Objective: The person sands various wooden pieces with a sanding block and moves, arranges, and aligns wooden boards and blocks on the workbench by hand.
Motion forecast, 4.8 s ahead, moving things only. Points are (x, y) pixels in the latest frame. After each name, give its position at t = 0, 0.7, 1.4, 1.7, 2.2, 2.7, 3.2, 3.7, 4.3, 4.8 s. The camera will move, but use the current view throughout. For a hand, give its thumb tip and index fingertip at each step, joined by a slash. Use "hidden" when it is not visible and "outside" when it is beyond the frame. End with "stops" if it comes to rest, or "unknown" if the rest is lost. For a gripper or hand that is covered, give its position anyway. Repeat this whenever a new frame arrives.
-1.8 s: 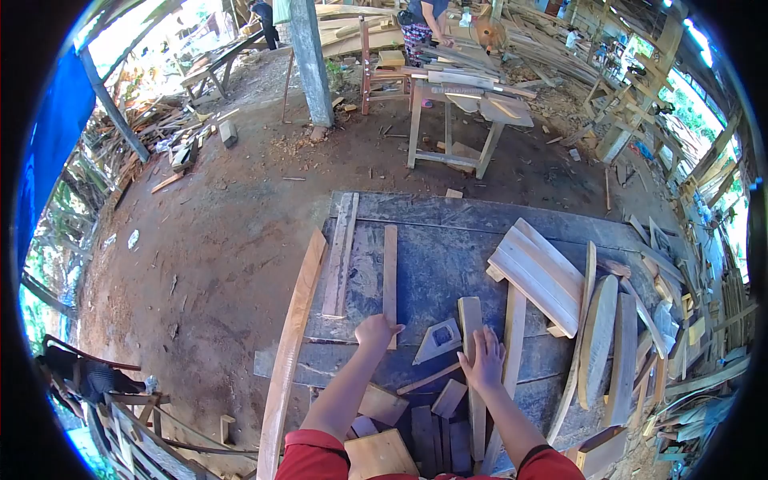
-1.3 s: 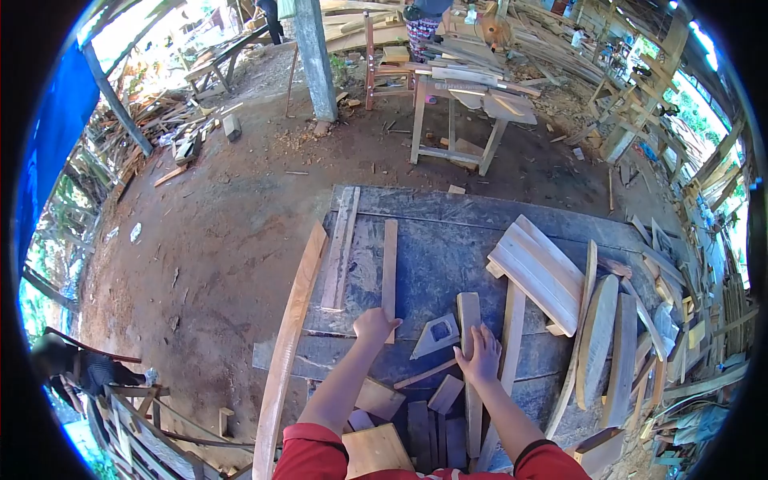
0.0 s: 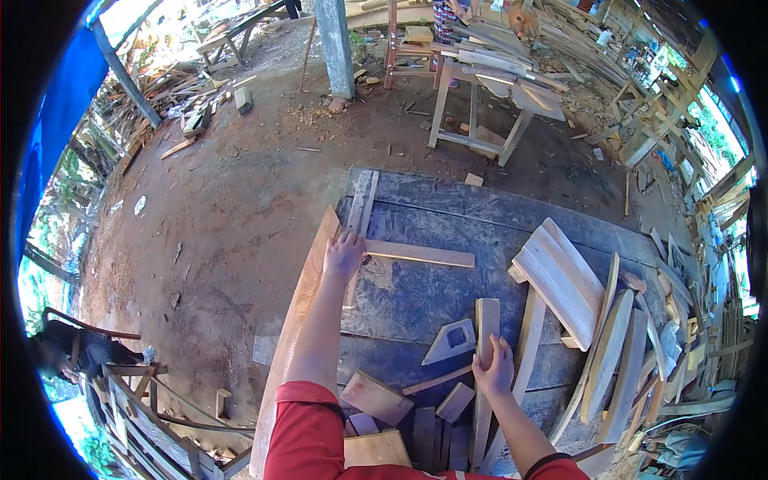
short flat wooden slat: (414, 253) (416, 240) (415, 241) (437, 239) stops
left hand: (363, 254)/(360, 241) (364, 245)/(362, 234) (365, 245)/(362, 234) (388, 245)/(384, 233) (384, 244)/(390, 231) (388, 242)/(392, 232) (390, 243)/(392, 240) (390, 245)/(392, 239) (421, 258)/(417, 259) (444, 291)/(420, 276)
right hand: (476, 358)/(495, 336) (476, 358)/(497, 335) (478, 359)/(498, 335) (478, 358)/(498, 335) (479, 357)/(499, 334) (477, 357)/(499, 334) (507, 381)/(532, 360) (520, 381)/(543, 363) (560, 406)/(582, 390) (571, 412)/(593, 395)

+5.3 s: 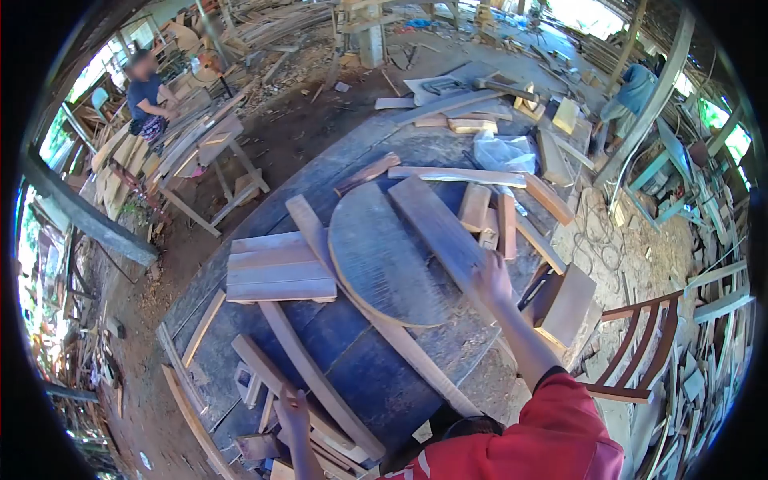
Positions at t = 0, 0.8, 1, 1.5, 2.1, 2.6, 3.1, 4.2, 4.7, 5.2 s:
long curved pale plank: (374, 318) (374, 318) (374, 318) (372, 330) (368, 314) (367, 312) (372, 313) (365, 298) stops
half-round wooden board: (382, 256) (382, 256) (382, 256) (382, 256) (382, 256) (382, 256) (382, 256) (386, 257) (395, 242) (391, 241)
wide flat wooden plank: (446, 244) (451, 248) (451, 248) (451, 248) (451, 248) (445, 244) (446, 245) (459, 209) (454, 204) (455, 201)
reddish wooden block: (506, 226) (506, 226) (509, 222) (547, 187) (536, 183) (540, 195) stops
left hand: (301, 394)/(279, 384) (411, 389)/(382, 367) (430, 367)/(395, 351) (441, 355)/(409, 357) (449, 351)/(401, 344) (438, 354)/(394, 350) (441, 355)/(402, 346) (418, 292)/(386, 311) (434, 297)/(405, 292) (432, 312)/(403, 298)
right hand: (475, 269)/(488, 249) (521, 287)/(531, 272) (514, 250)/(531, 235) (545, 205)/(554, 191) (537, 204)/(546, 184) (471, 301)/(469, 254) (467, 294)/(469, 248) (507, 236)/(491, 211) (492, 238)/(484, 213) (481, 248)/(475, 228)

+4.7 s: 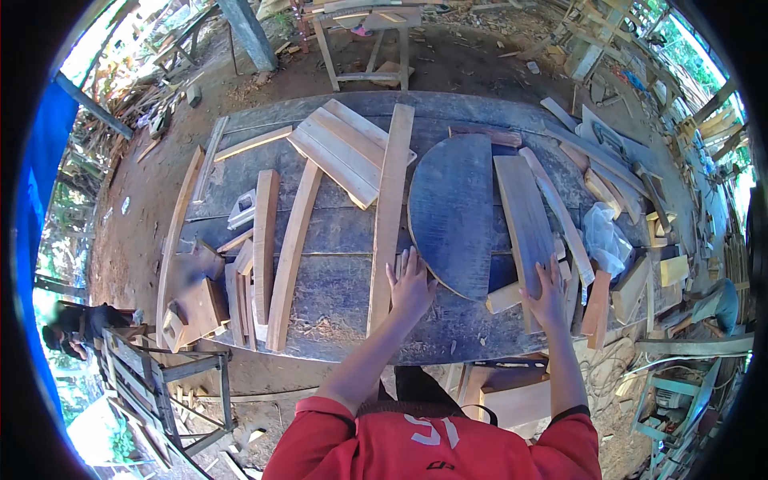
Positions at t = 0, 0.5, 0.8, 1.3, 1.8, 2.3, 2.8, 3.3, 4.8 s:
long curved orange-toned plank: (173, 238) (173, 238) (173, 238) (173, 238) (173, 238) (173, 238) (173, 238) (173, 238) (157, 242)
thick wooden beam: (264, 244) (264, 244) (264, 244) (264, 244) (263, 232) (282, 242) (338, 236) stops
longer narrow wooden beam: (292, 252) (292, 252) (292, 252) (292, 252) (292, 252) (292, 252) (350, 258) (368, 240) (368, 240)
long curved pale plank: (386, 228) (386, 228) (386, 228) (432, 219) (464, 234) stops
sanding block: hidden (407, 270) (375, 294) (226, 256) (207, 264) (209, 262) (204, 260) (215, 254) (286, 258)
left hand: (435, 285)/(420, 258) (421, 294)/(412, 260) (378, 316)/(369, 279) (224, 276)/(219, 251) (208, 278)/(203, 255) (211, 276)/(204, 253) (205, 274)/(198, 252) (209, 272)/(198, 241) (177, 277)/(163, 264)
right hand: (525, 292)/(541, 266) (508, 289)/(521, 269) (459, 282)/(474, 262) (407, 297)/(409, 268) (245, 243)/(250, 223) (277, 250)/(283, 230) (327, 263)/(325, 240) (213, 257)/(229, 249) (278, 261)/(295, 250)

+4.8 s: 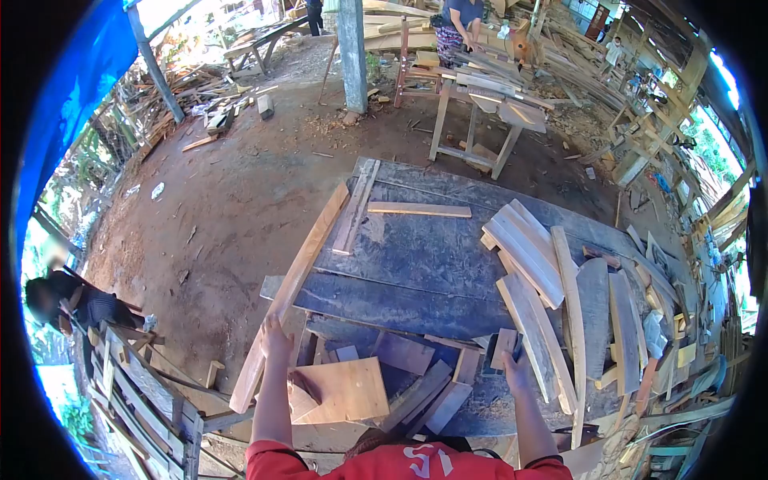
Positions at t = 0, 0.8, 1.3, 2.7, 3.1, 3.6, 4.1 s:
long curved orange-toned plank: (288, 290) (285, 303) (283, 307) (446, 378) (503, 333) (595, 299) (593, 291)
sanding block: (505, 349) (496, 375) (493, 390) (524, 404) (549, 405) (597, 359) (551, 351)
left hand: (294, 337)/(271, 314) (333, 359)/(320, 368) (285, 369)/(260, 352) (403, 392)/(395, 364) (453, 347)/(452, 314) (584, 304)/(595, 289) (426, 206)/(420, 190)
right hand: (503, 352)/(510, 342) (494, 381)/(502, 367) (493, 393)/(499, 380) (521, 408)/(539, 397) (542, 409)/(564, 401) (596, 362)/(610, 357) (550, 355)/(564, 346)

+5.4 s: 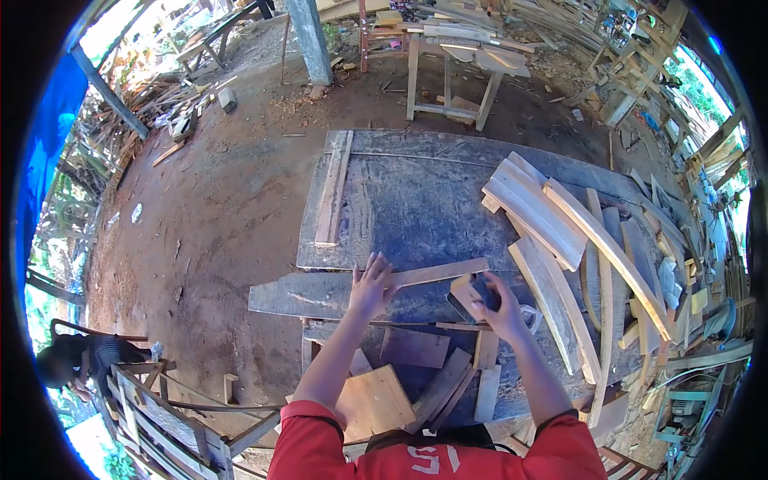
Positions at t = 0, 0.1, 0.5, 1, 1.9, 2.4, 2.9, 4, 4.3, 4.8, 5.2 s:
short flat wooden slat: (430, 274) (425, 275) (416, 275) (421, 274) hidden hidden (434, 272) (411, 270) (420, 270) stops
sanding block: (475, 295) (467, 281) (446, 264) (440, 257) (468, 260) (470, 260) (470, 259) (466, 262) (484, 267) (487, 359) (487, 403)
wooden stand with heart cutout: (366, 406) (366, 406) (366, 406) (366, 406) (366, 406) (366, 406) (366, 406) (366, 406) (366, 406) (335, 424) (337, 421)
left hand: (396, 287)/(390, 266) (398, 286)/(388, 261) (399, 279)/(388, 251) (401, 276)/(385, 246) unknown
right hand: (475, 304)/(487, 275) (467, 290)/(475, 259) (445, 262)/(438, 244) (431, 275)/(437, 245) (465, 274)/(466, 248) (467, 274)/(466, 249) (467, 273)/(466, 248) (465, 274)/(465, 249) (479, 279)/(486, 252) (480, 369)/(495, 345) (475, 411)/(497, 390)

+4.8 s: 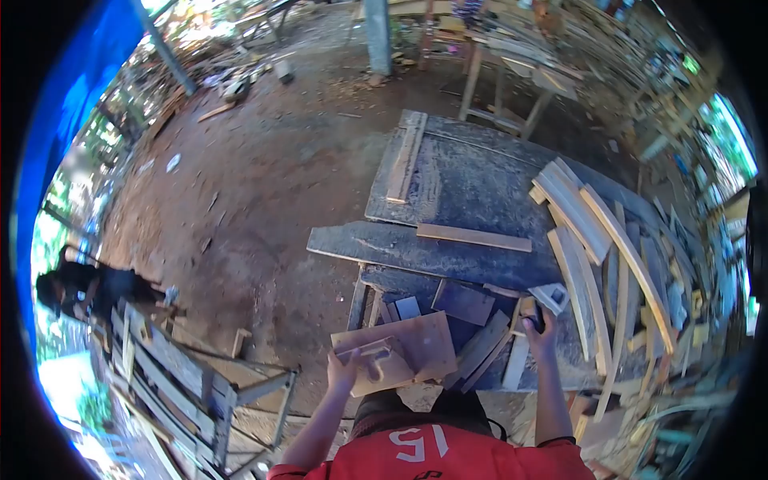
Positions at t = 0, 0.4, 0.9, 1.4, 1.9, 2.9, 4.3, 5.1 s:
sanding block: (530, 313) (529, 350) (490, 339) (437, 329) (434, 331) (442, 328) (584, 354) (607, 425)
wooden stand with heart cutout: (394, 354) (395, 353) (397, 354) (388, 352) (382, 351) (389, 353) (439, 363) (489, 391)
left hand: (358, 351)/(334, 348) (360, 351)/(338, 348) (358, 352)/(334, 352) (351, 346)/(333, 354) (352, 344)/(339, 353) (350, 337)/(336, 353) (462, 380)/(443, 353) (501, 388)/(483, 359)
right hand: (524, 321)/(538, 302) (519, 357)/(538, 340) (481, 347)/(498, 330) (421, 338)/(448, 322) (419, 340)/(446, 323) (427, 335)/(456, 320) (575, 357)/(586, 348) (600, 427)/(614, 423)

